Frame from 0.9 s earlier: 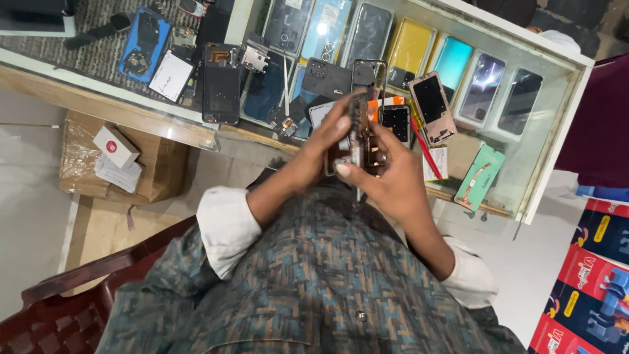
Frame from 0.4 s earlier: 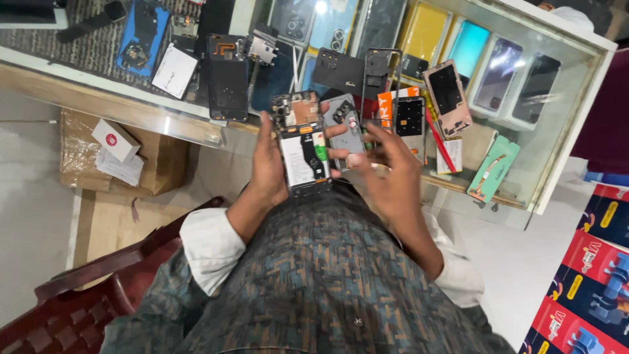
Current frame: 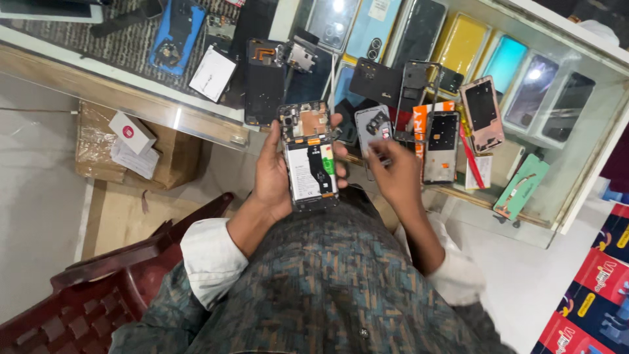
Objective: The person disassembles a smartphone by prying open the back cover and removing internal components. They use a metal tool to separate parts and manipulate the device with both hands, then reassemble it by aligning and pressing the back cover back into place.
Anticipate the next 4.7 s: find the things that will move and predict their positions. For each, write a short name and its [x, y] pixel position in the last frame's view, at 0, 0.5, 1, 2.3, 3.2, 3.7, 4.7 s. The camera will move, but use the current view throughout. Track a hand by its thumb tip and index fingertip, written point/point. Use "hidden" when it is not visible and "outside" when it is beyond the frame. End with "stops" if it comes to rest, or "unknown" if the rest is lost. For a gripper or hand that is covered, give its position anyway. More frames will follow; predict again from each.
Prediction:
opened smartphone with exposed battery and board: [310, 155] [298, 154] [291, 144] [326, 95] [324, 106] [324, 106] hidden
metal tweezers: [333, 84] hidden hidden [420, 162] [386, 193] [419, 339] outside
left hand: [271, 119]/[338, 117] [271, 118]/[342, 115] [261, 110]/[322, 114] [328, 109]/[308, 68] [375, 198]/[385, 187] [394, 318]/[399, 320] outside
right hand: [367, 151]/[371, 142] [333, 75]/[341, 54] [336, 68]/[348, 46] [431, 157]/[426, 155] [396, 197]/[388, 194] [427, 319]/[415, 307] unknown

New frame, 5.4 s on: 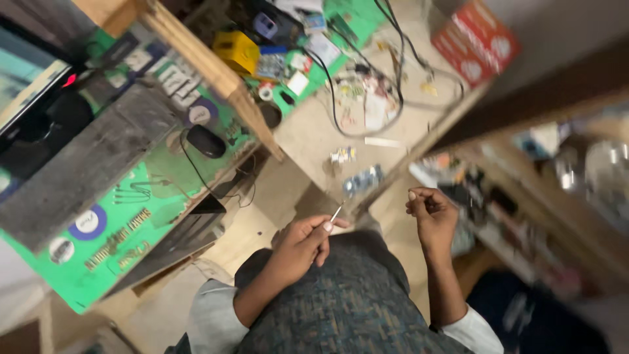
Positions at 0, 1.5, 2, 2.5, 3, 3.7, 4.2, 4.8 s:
metal tweezers: [332, 219] [364, 178] [364, 179] [346, 195] [328, 213] [213, 309] [200, 345] [195, 350]
small yellow utility knife: hidden hidden hidden outside [343, 183] [255, 255] outside [188, 351]
left hand: [331, 221]/[347, 225] [365, 182]/[378, 165] [367, 185]/[378, 169] [349, 199]/[362, 189] [350, 194]/[348, 193] [228, 294]/[234, 292] [216, 351]/[192, 337] outside/[189, 338]

